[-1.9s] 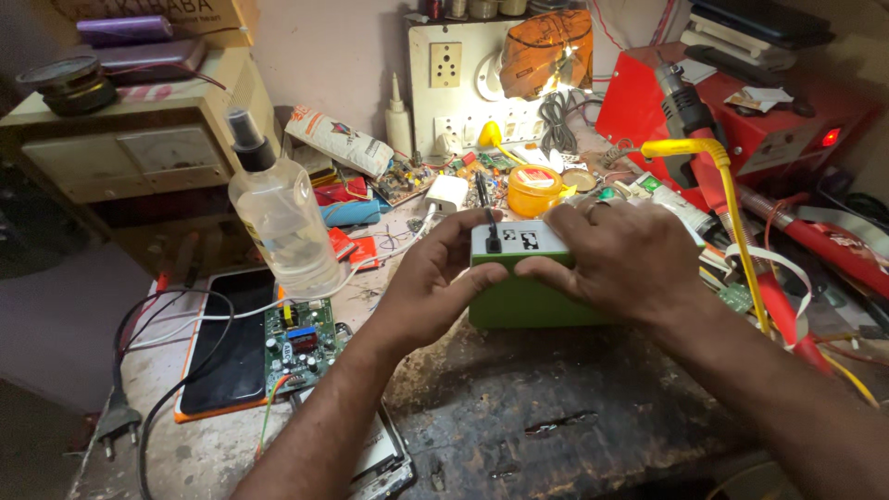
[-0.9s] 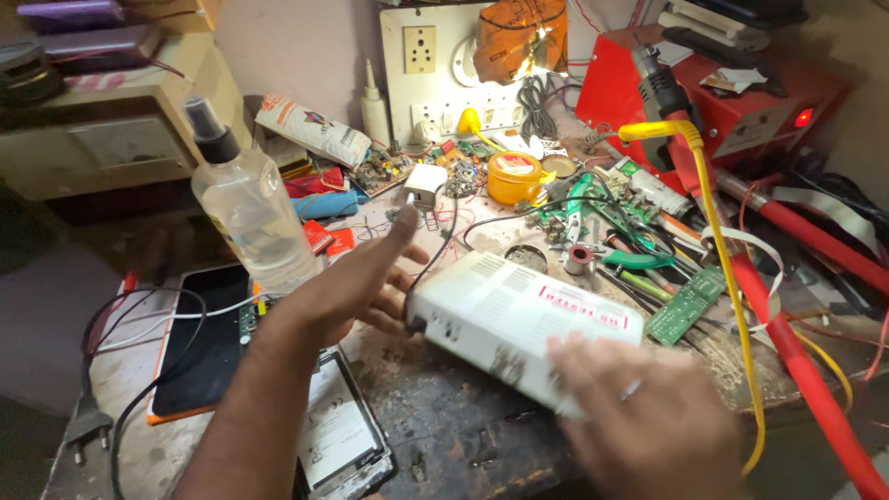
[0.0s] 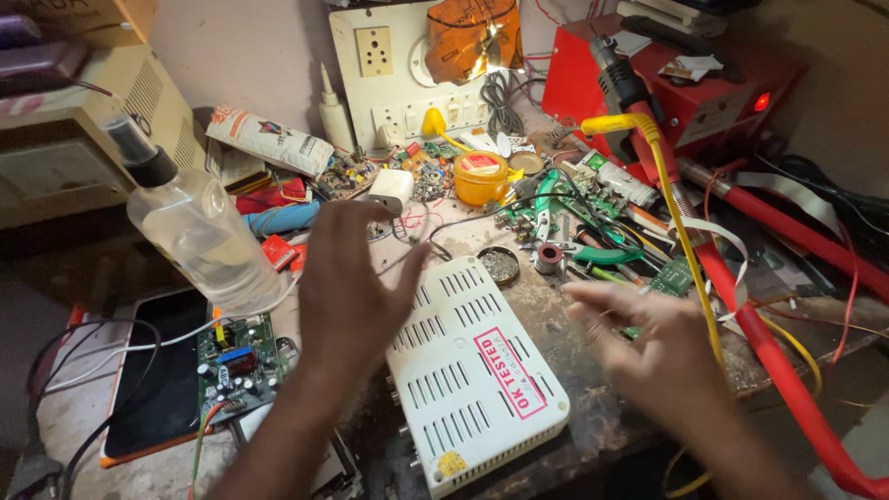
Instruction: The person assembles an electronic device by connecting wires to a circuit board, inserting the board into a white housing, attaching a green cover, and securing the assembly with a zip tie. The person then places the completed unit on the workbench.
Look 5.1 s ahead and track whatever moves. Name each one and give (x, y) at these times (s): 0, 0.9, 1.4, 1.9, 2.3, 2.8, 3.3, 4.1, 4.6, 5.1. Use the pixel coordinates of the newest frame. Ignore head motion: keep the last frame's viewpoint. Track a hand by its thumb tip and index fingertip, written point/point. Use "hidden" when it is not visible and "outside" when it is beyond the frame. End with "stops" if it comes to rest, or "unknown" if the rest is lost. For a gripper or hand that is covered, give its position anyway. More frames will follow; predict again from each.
green and white set-top box: (469, 368) (452, 390) (453, 383) (457, 381) (493, 378) (539, 375) (511, 375) (504, 383) (517, 375) (518, 378)
green-handled screwdriver: hidden hidden hidden (609, 212) (554, 284) (593, 280) (576, 273) (545, 281) (539, 237) (540, 245)
left hand: (432, 265)/(390, 219) (488, 404)/(478, 292) (366, 237)/(368, 228) (428, 309)/(382, 311) (409, 263)/(399, 251) (309, 256)/(321, 244) (330, 305)/(329, 294) (480, 267)/(481, 281) (526, 348)/(485, 286) (529, 359)/(487, 292)
right hand: (577, 317)/(573, 290) (650, 237)/(643, 222) (615, 240)/(614, 219) (619, 232)/(588, 205) (518, 331)/(510, 271) (555, 335)/(557, 266) (557, 296)/(553, 243) (493, 285)/(493, 263) (516, 256)/(506, 251) (518, 264)/(512, 252)

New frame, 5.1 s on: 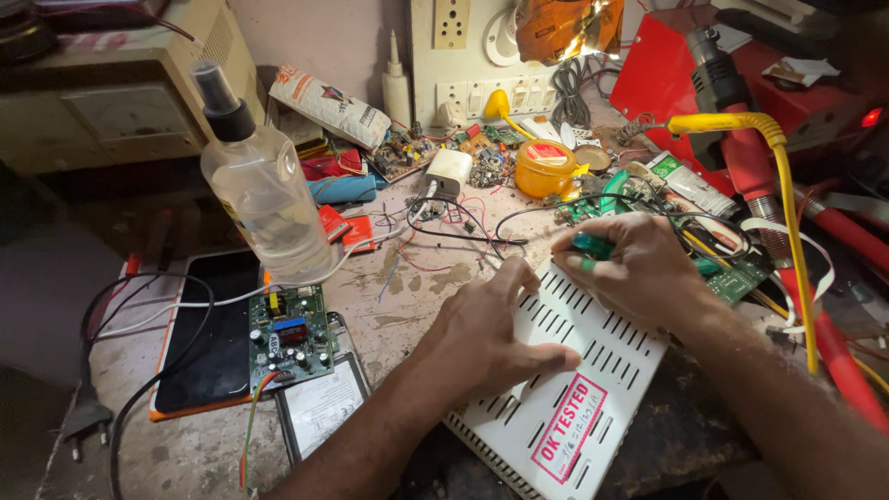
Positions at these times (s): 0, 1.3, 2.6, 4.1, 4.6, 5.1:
green-handled screwdriver: (589, 246) (574, 214) (570, 221) (563, 219) (557, 223) (555, 220)
left hand: (571, 363)/(530, 288) (569, 368)/(527, 294) (565, 369)/(524, 296) (554, 363)/(523, 283) stops
right hand: (563, 263)/(558, 250) (561, 230)/(554, 176) (551, 239)/(542, 180) (554, 245)/(547, 179) (547, 248)/(545, 184) (551, 241)/(552, 182)

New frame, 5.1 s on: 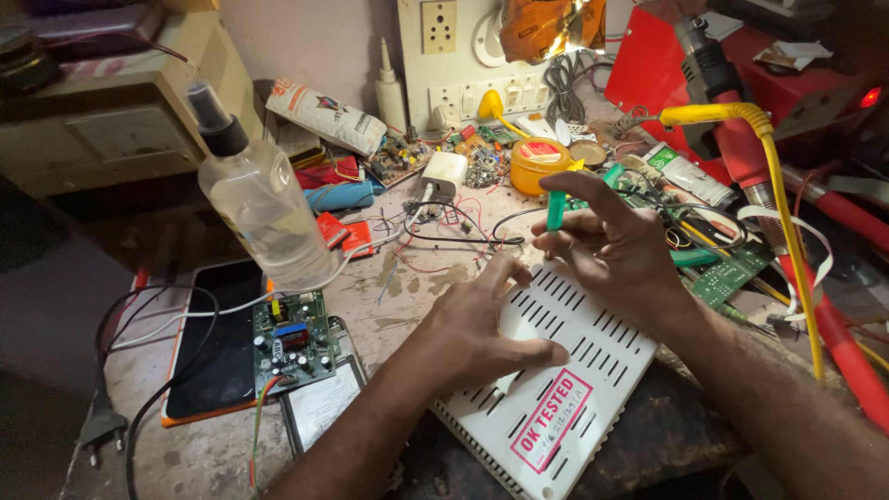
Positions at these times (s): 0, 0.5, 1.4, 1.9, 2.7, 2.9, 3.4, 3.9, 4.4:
green and white set-top box: (550, 378) (551, 378) (540, 379) (540, 379) (540, 379) (548, 379) (547, 321) stops
green-handled screwdriver: (554, 217) (559, 214) (609, 174) (598, 178) (562, 281) (605, 272) (603, 389) (600, 407) (650, 344)
left hand: (559, 361)/(524, 284) (561, 361)/(522, 281) (460, 277)/(456, 247) (371, 251)/(369, 251) (525, 278)/(517, 289) (524, 435)/(537, 292) (530, 436)/(516, 265) stops
right hand: (551, 238)/(549, 179) (547, 241)/(554, 169) (578, 210)/(611, 125) (581, 209)/(610, 127) (540, 291)/(533, 270) (576, 288)/(570, 271) (589, 411)/(572, 398) (599, 415)/(565, 374) (617, 383)/(651, 280)

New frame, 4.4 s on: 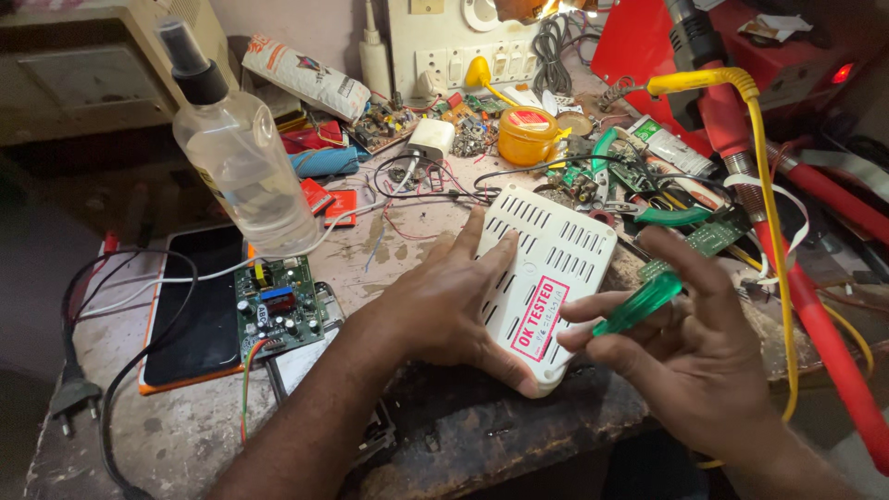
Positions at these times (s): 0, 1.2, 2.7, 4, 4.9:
green-handled screwdriver: (632, 308) (565, 345) (556, 355) (557, 361) (551, 362)
right hand: (600, 347)/(634, 247) (567, 375)/(538, 305) (561, 385)/(530, 322) (547, 382)/(566, 324) (540, 370)/(564, 328)

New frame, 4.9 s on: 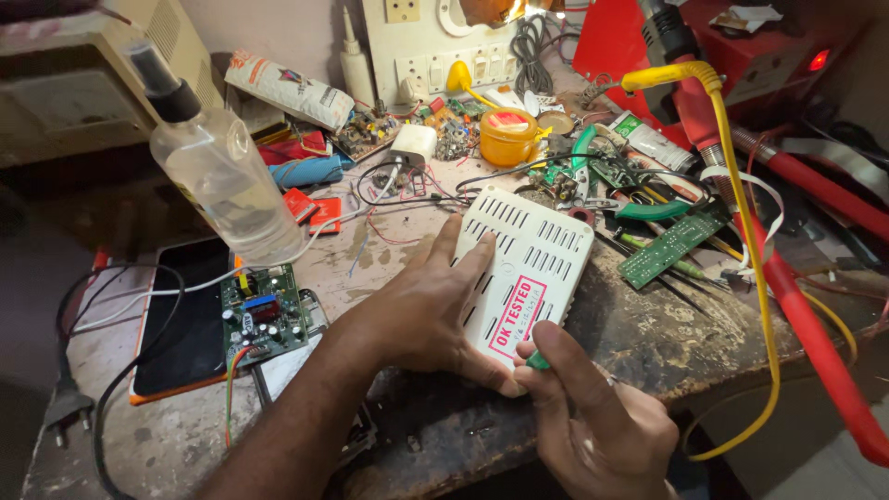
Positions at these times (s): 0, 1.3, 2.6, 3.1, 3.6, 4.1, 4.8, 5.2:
green and white set-top box: (517, 286) (513, 208) (510, 155) (572, 211) (574, 305) (479, 98) (478, 129) (444, 176)
green-handled screwdriver: (538, 360) hidden hidden hidden hidden (573, 151) stops
black power cord with plug: (413, 199) (413, 199) hidden hidden hidden (515, 234) (573, 175) (508, 203)
left hand: (500, 399)/(482, 233) (483, 274)/(480, 172) (445, 207)/(442, 152) (505, 270)/(466, 158) (484, 282)/(492, 223) (419, 171)/(386, 125) (417, 157)/(395, 134) (402, 162)/(371, 146)
right hand: (529, 368)/(549, 325) (582, 214)/(595, 137) (628, 155)/(559, 117) (633, 147)/(599, 78) (616, 132)/(592, 134) (530, 291)/(520, 274) (588, 47)/(641, 32) (546, 134)/(558, 104)

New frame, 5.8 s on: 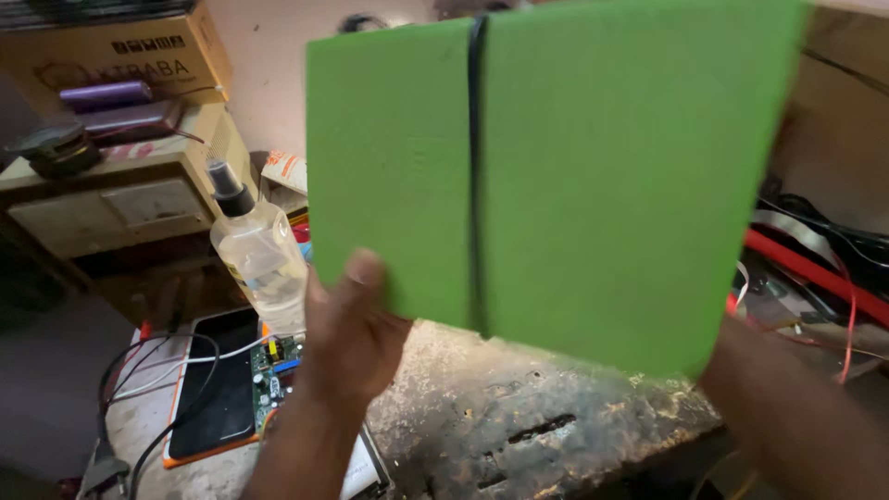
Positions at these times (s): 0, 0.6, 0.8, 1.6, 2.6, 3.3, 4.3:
green and white set-top box: (542, 181) (452, 196) (499, 218) (439, 175) (483, 297) (469, 303) (482, 320)
black power cord with plug: (476, 174) (496, 196) (555, 226) (482, 225) (472, 291) stops
left hand: (359, 251)/(390, 206) (446, 253)/(389, 207) (444, 268)/(414, 212) (419, 234)/(369, 201) (462, 271)/(440, 241) (457, 284)/(439, 266) (469, 303)/(460, 283)
right hand: (510, 225)/(505, 217) (596, 135)/(616, 135) (598, 21)/(596, 28) (505, 331)/(497, 302) (482, 293)/(484, 237) (494, 298)/(490, 286) (501, 287)/(481, 271)

